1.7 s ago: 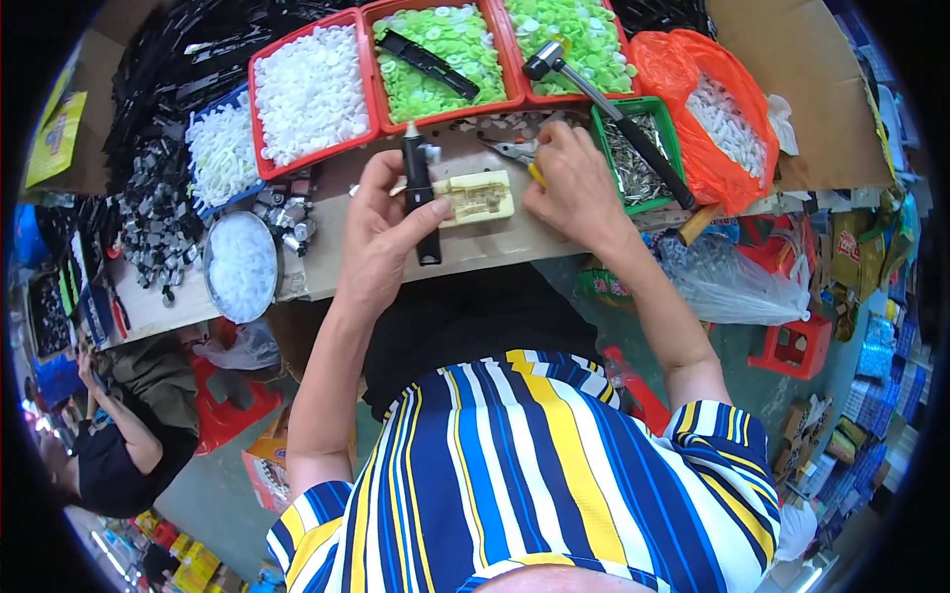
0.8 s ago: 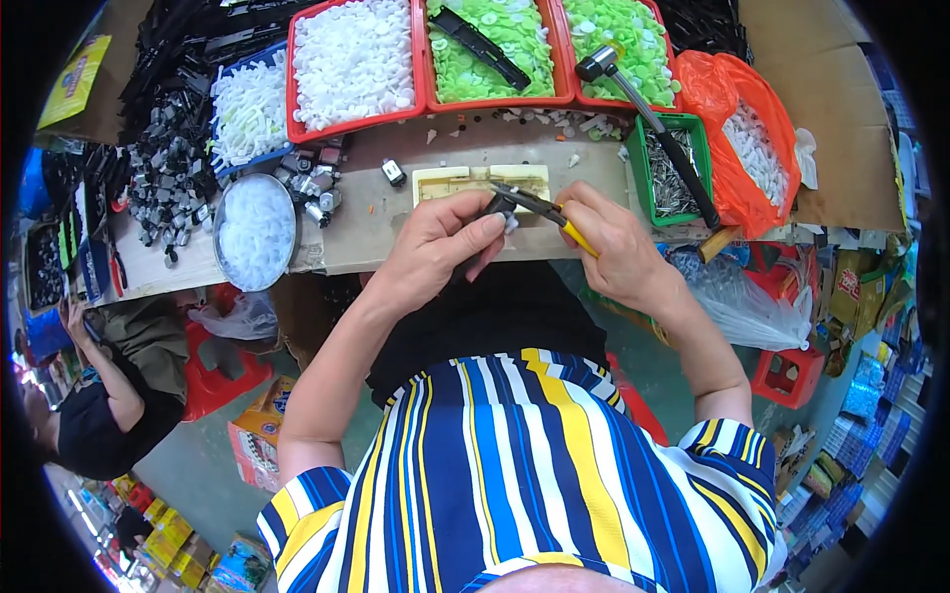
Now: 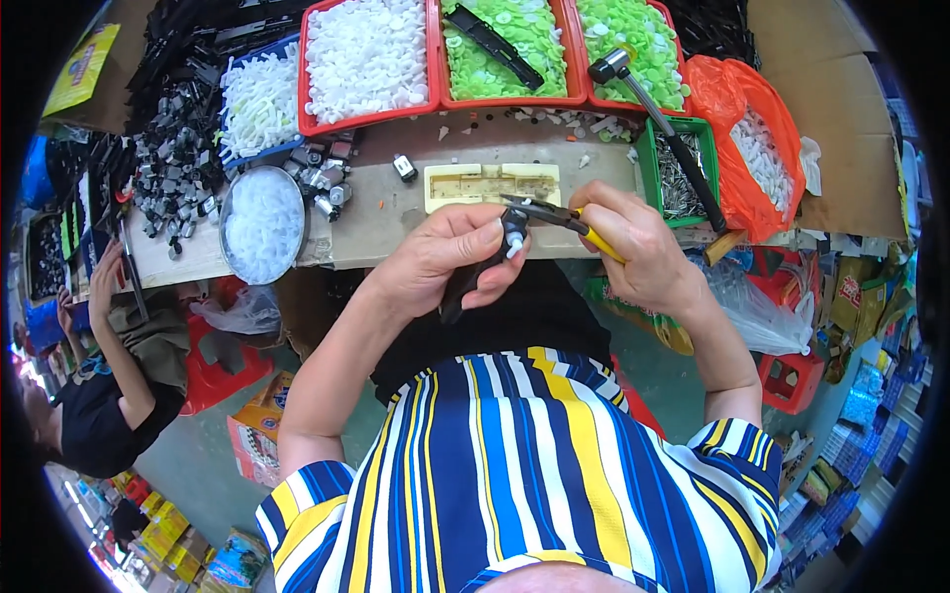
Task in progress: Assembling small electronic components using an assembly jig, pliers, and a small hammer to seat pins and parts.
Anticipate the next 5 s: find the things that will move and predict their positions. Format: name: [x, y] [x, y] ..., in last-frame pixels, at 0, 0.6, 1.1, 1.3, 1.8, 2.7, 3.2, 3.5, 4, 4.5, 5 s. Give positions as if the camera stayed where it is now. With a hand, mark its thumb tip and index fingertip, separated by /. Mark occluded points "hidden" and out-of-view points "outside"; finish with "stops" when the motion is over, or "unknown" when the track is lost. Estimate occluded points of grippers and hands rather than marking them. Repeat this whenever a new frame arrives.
black plastic assembly with white tip: [484, 259] [489, 191] [481, 194] [490, 200] [471, 220] hidden hidden hidden hidden hidden hidden
yellow-handled pliers: [572, 221] [585, 187] [536, 215] [533, 216] [528, 241] [567, 152] stops
long black plastic housing: [494, 46] [494, 46] [494, 46] [494, 46] [494, 46] [494, 46] [494, 31] [491, 99] [475, 185] stops
small silver motor: [404, 168] [404, 168] [404, 168] [404, 168] [404, 168] [404, 168] [407, 167] [393, 167] [414, 167] [454, 184] [453, 182]
left hand: [493, 224]/[516, 259] [457, 118]/[486, 136] [446, 121]/[465, 139] [446, 119]/[472, 137] [428, 141]/[459, 161] [390, 207]/[393, 186] [419, 169]/[406, 152] [402, 176]/[396, 151] [413, 176]/[420, 151] [453, 191]/[448, 163] [440, 192]/[442, 176]
right hand: [590, 242]/[588, 226] [560, 225]/[565, 216] [503, 265]/[537, 235] [507, 267]/[537, 232] [504, 291]/[520, 250] [534, 110]/[540, 97] [508, 51]/[519, 43] [531, 124]/[532, 115] [522, 202]/[517, 195] [470, 201]/[471, 173] [464, 194]/[467, 177]

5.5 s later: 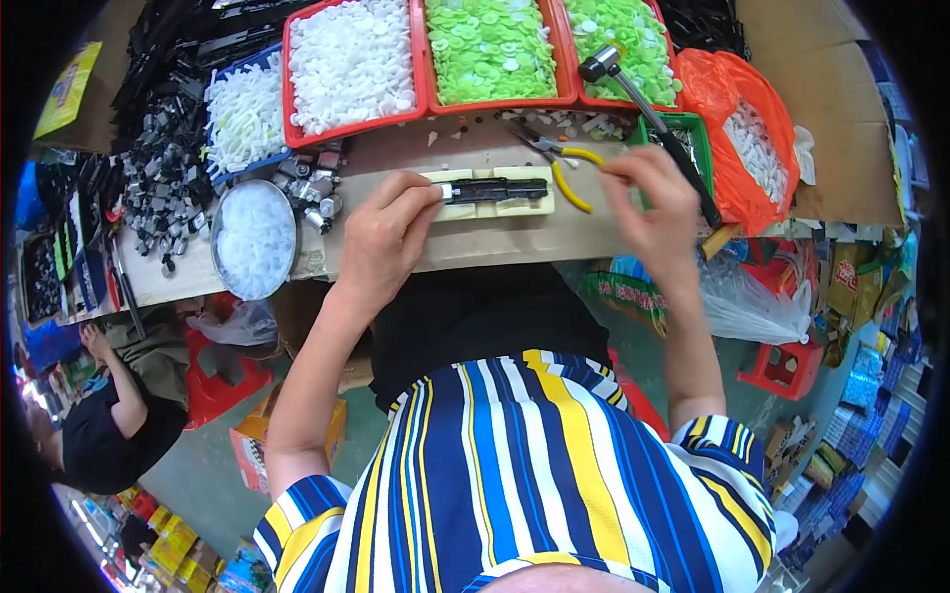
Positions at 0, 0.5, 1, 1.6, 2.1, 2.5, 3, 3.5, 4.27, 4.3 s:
small hammer with black grip: [655, 123] [650, 119] [647, 124] [649, 147] [627, 136] stops
white plastic gear: hidden hidden hidden hidden hidden [477, 130] [518, 180] [507, 188] stops
thin metal pin: hidden hidden hidden hidden hidden [573, 142] [533, 174] [521, 182] stops
left hand: [431, 206]/[435, 192] [379, 105]/[377, 92] [378, 90]/[382, 80] [386, 89]/[388, 87] [383, 85]/[385, 79] [470, 133]/[469, 128] [511, 187]/[511, 177] [500, 194]/[503, 186] stops
right hand: [601, 183]/[606, 170] [668, 185]/[670, 180] [679, 183]/[684, 180] [663, 175]/[666, 166] [624, 179]/[624, 169] [580, 159]/[580, 140] [539, 173]/[533, 161] [526, 179]/[524, 170] [525, 187]/[526, 177] [523, 189]/[524, 178]

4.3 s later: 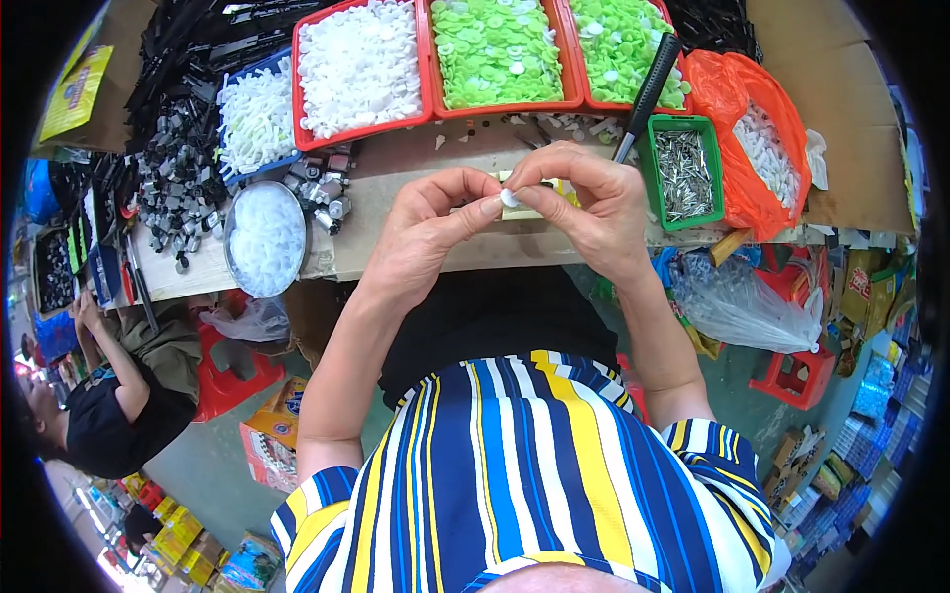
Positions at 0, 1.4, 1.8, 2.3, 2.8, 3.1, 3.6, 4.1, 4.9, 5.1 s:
white plastic gear: [509, 197] [458, 193] [462, 191] stops
thin metal pin: [517, 191] [469, 192] hidden hidden hidden hidden hidden hidden hidden hidden
thin metal pin: hidden hidden hidden hidden hidden [551, 185] [473, 191] [473, 189] hidden hidden
left hand: [497, 202]/[503, 196] [455, 232]/[468, 202] [464, 227]/[471, 199] [456, 224]/[465, 201] [443, 226]/[466, 200] [436, 230]/[467, 198] [439, 234]/[470, 198] [451, 229]/[471, 197] [479, 76]/[481, 69] [482, 69]/[477, 64]
right hand: [520, 193]/[522, 182] [486, 194]/[488, 184] [491, 191]/[493, 180] [690, 185]/[693, 174] [684, 182]/[687, 176] [565, 187]/[568, 179] [485, 193]/[489, 186] [486, 191]/[490, 183] [686, 175]/[690, 170] [685, 172]/[689, 168]

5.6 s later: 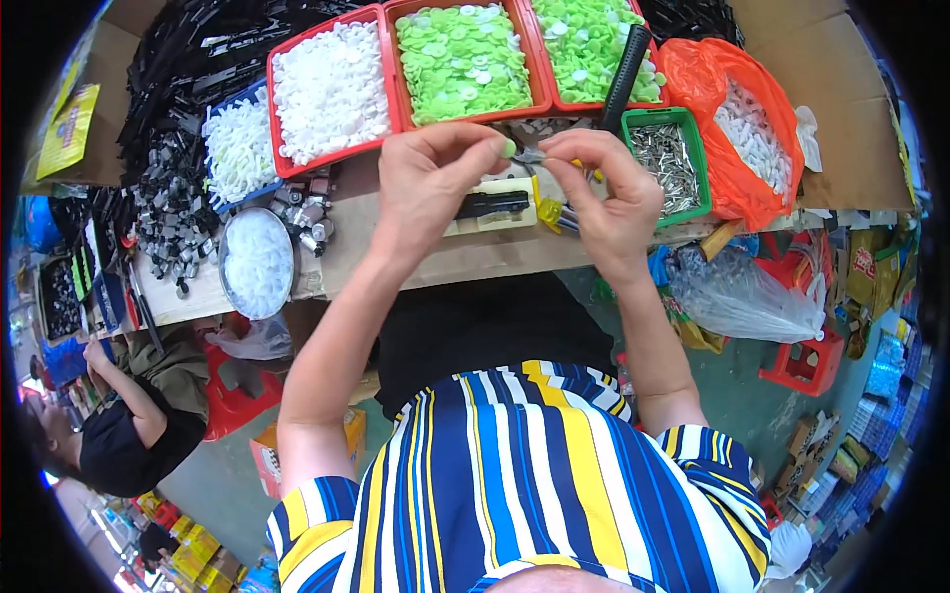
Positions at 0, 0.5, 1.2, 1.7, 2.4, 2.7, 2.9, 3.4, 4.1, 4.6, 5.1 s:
green plastic gear: [508, 148] [499, 167] [478, 201] [463, 209] [459, 207] [461, 205] [459, 211] hidden hidden hidden hidden
pale plastic gear: hidden hidden hidden hidden hidden hidden hidden hidden [565, 91] [561, 151] [563, 165]
thin metal pin: [536, 156] [500, 169] [482, 196] hidden hidden hidden hidden hidden hidden hidden hidden
left hand: [494, 140]/[500, 139] [489, 169]/[491, 158] [476, 216]/[469, 187] [454, 246]/[453, 222] [444, 253]/[452, 223] [446, 249]/[459, 220] [448, 249]/[457, 224] [549, 108]/[552, 93] [560, 85]/[555, 91] [553, 139]/[558, 147] [558, 156]/[558, 155]
right hand: [553, 162]/[554, 152] [508, 184]/[508, 175] [491, 205]/[492, 192] [475, 212]/[473, 205] [474, 217]/[472, 209] [485, 213]/[480, 205] [588, 181]/[593, 165] [655, 174]/[658, 169] [664, 172]/[665, 165] [603, 168]/[609, 155] [579, 177]/[582, 163]

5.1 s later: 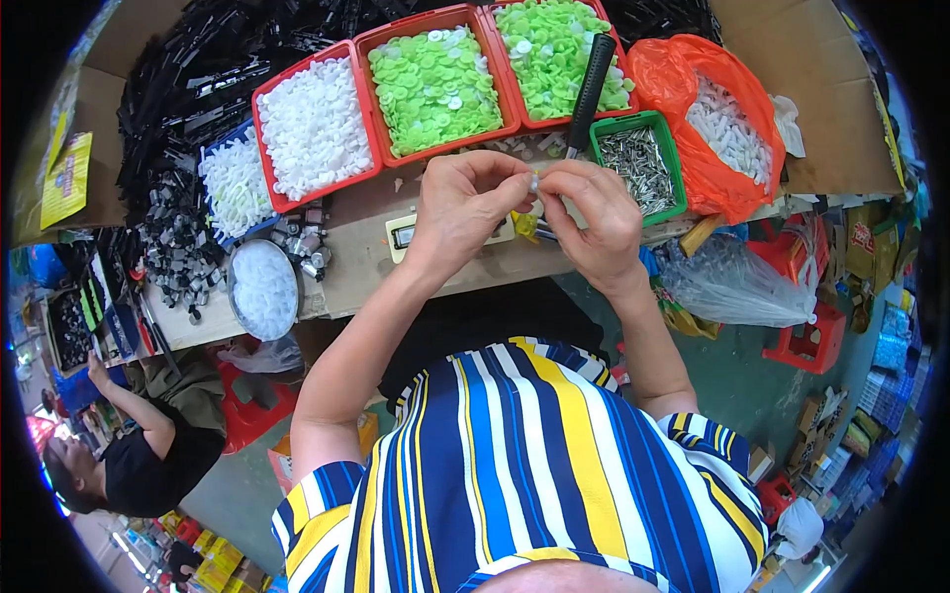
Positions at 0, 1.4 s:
pale plastic gear: [534, 184] [448, 227]
left hand: [529, 176]/[530, 173] [437, 258]/[436, 237]
right hand: [550, 194]/[550, 183] [463, 227]/[464, 220]

